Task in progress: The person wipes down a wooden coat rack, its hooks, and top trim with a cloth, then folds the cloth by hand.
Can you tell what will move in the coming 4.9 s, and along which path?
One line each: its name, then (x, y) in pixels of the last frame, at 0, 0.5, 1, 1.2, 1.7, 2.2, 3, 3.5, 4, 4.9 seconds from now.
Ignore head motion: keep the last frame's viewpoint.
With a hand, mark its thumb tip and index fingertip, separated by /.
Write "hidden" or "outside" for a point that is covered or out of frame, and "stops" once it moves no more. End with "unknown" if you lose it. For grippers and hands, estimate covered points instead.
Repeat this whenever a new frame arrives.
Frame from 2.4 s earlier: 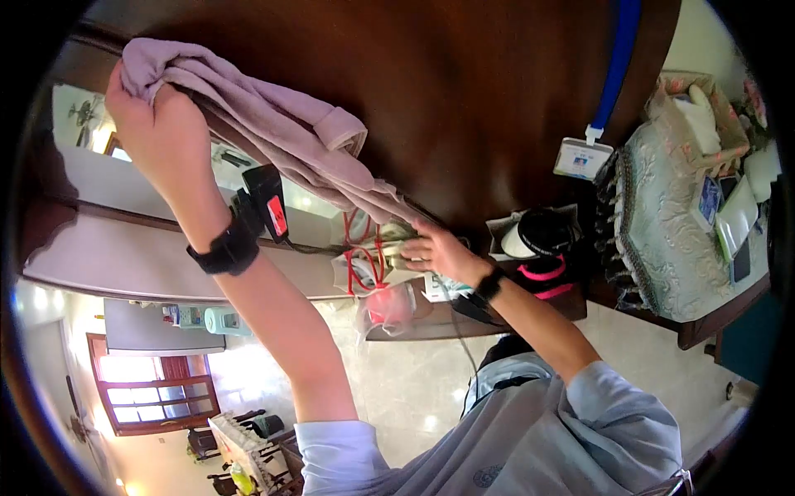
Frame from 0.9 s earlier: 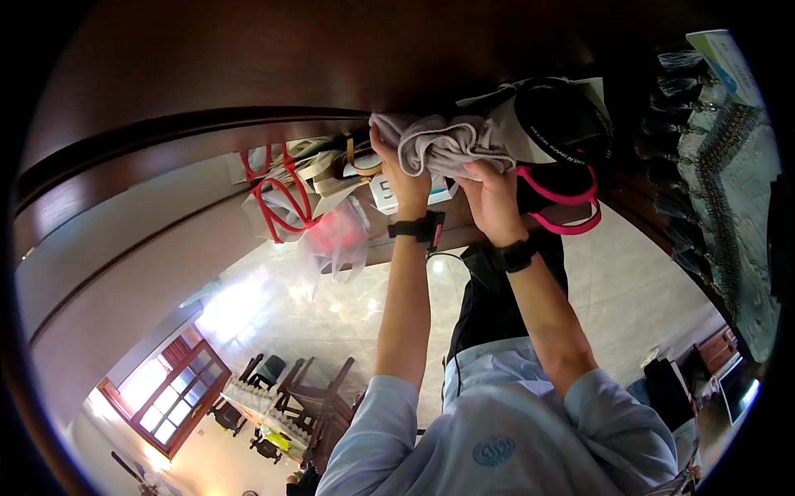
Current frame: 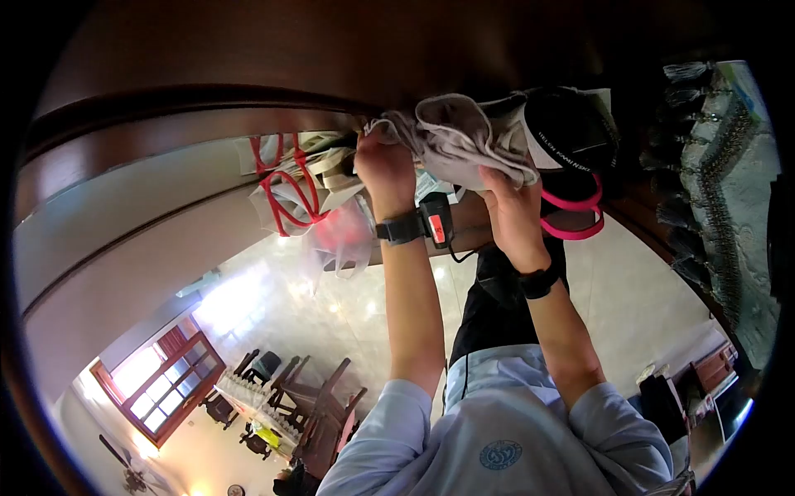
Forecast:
light purple cloth: (457, 140) (407, 95) outside (400, 85) (357, 37) hidden hidden hidden hidden hidden
left hand: (387, 132)/(386, 118) (240, 196)/(226, 151) (239, 123)/(124, 151) (343, 125)/(250, 129) (327, 125)/(213, 142) unknown
right hand: (483, 168)/(493, 138) (553, 71)/(549, 18) outside (517, 44)/(505, 28) unknown

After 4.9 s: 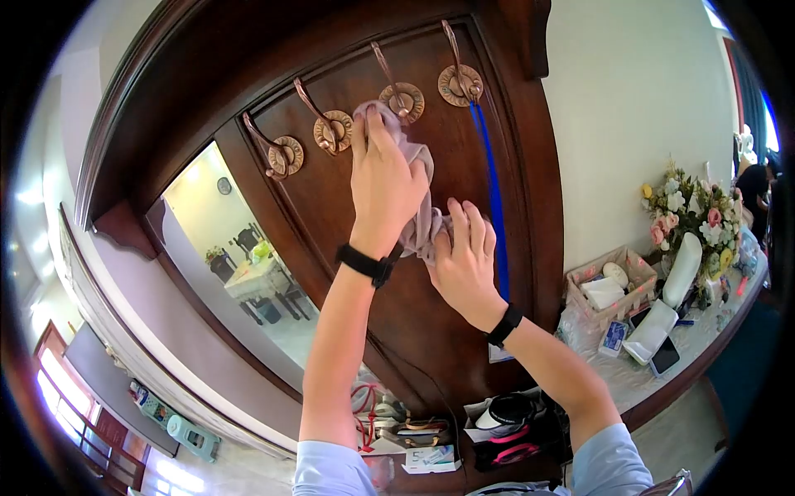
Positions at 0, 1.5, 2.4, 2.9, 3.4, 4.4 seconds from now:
light purple cloth: (421, 211) (471, 261) (481, 270) (427, 227) (331, 269) (422, 299)
left hand: (408, 154)/(374, 110) (476, 122)/(454, 115) (481, 174)/(476, 159) (359, 227)/(342, 202) (295, 236)/(287, 214) (407, 238)/(400, 213)
right hand: (442, 249)/(445, 229) (425, 178)/(422, 142) (450, 170)/(469, 131) (360, 229)/(354, 189) (300, 190)/(302, 139) (370, 167)/(360, 121)

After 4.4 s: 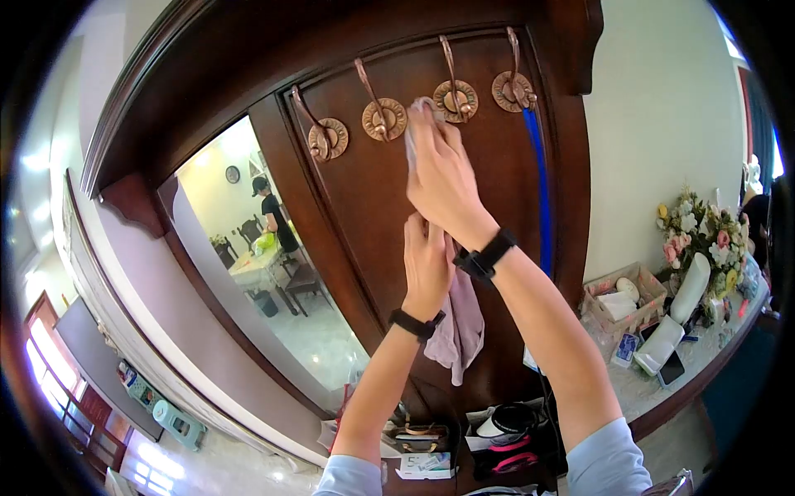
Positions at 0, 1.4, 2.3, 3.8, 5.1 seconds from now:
light purple cloth: (460, 298) (375, 250) (309, 198) (298, 165) (295, 385)
left hand: (445, 236)/(442, 210) (372, 228)/(356, 206) (278, 135)/(257, 122) (278, 92)/(273, 65) (279, 372)/(275, 350)
right hand: (420, 159)/(417, 111) (398, 236)/(394, 223) (504, 398)/(498, 381) (533, 421)/(530, 409) (343, 466)/(345, 458)

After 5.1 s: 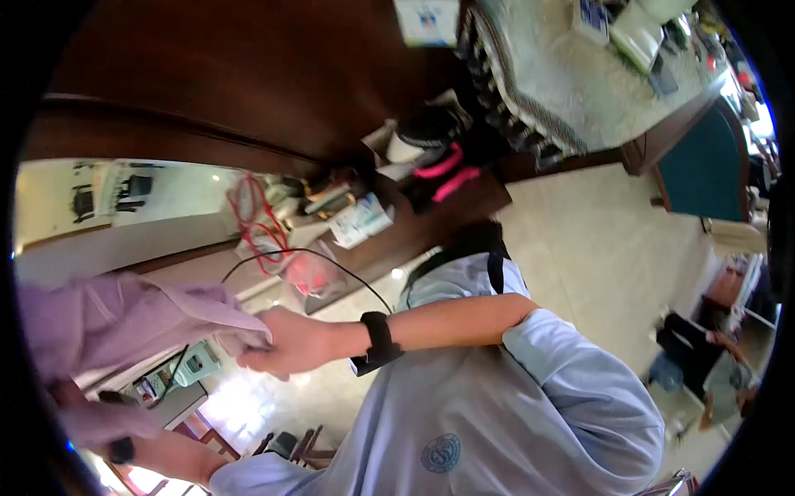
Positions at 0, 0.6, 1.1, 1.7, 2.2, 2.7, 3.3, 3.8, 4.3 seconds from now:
light purple cloth: (124, 316) (176, 312) (137, 280) hidden hidden hidden hidden hidden hidden
left hand: (114, 310)/(94, 288) (161, 333)/(139, 309) (131, 330)/(92, 292) unknown
right hand: (250, 365)/(245, 346) (308, 288)/(314, 286) (341, 130)/(295, 99) unknown

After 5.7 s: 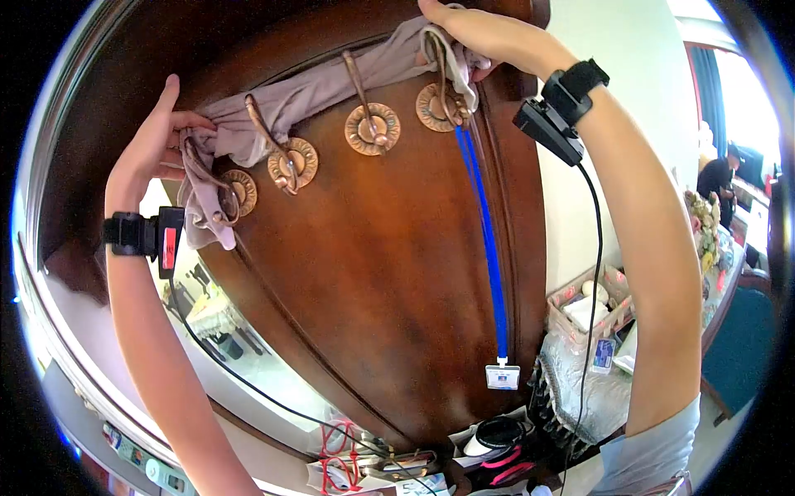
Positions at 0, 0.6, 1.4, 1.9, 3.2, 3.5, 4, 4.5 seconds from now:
light purple cloth: (317, 89) (308, 98) (308, 100) (332, 97) (369, 48) (366, 29) (380, 31) (383, 61)
left hand: (176, 75)/(205, 128) (165, 107)/(202, 146) (163, 120)/(203, 136) (224, 62)/(228, 102) (293, 22)/(292, 31) (292, 10)/(286, 19) (305, 16)/(289, 17) (299, 27)/(289, 24)
right hand: (424, 4)/(446, 58) outside/(396, 41) (360, 7)/(384, 11) (413, 3)/(448, 34) (480, 29)/(483, 20) outside outside (504, 46)/(512, 21)

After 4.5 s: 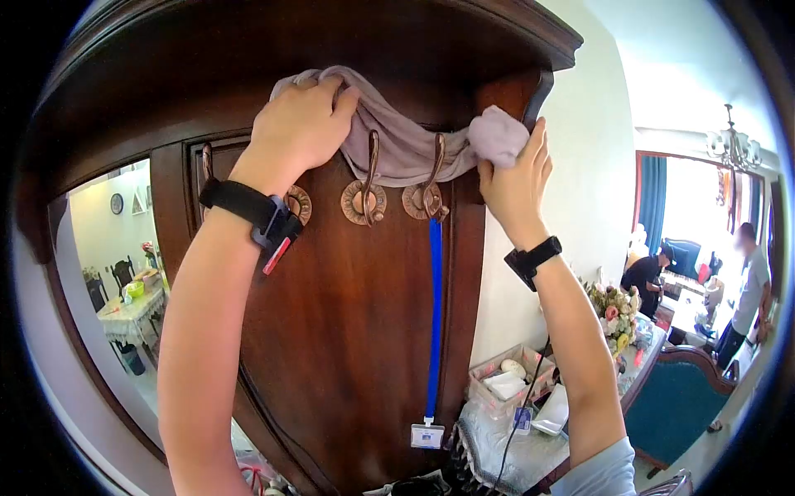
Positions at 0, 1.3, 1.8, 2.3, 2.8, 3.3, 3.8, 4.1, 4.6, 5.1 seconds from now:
light purple cloth: (395, 146) (420, 143) (409, 151) (416, 146) (437, 93) (460, 94) (501, 197) (441, 223) (504, 211) (375, 47)
left hand: (350, 92)/(336, 81) (374, 102)/(355, 96) (365, 108)/(348, 101) (365, 108)/(351, 87) (339, 103)/(330, 54) (348, 112)/(388, 73) (427, 224)/(459, 175) (361, 237)/(375, 191) (410, 236)/(431, 214) (252, 101)/(213, 72)
right hand: (487, 159)/(500, 140) (506, 163)/(503, 164) (481, 183)/(487, 148) (485, 168)/(489, 146) (569, 106)/(559, 101) (632, 126)/(614, 116) (536, 18)/(542, 32) (418, 36)/(439, 16) (539, 34)/(536, 53) (447, 47)/(469, 18)

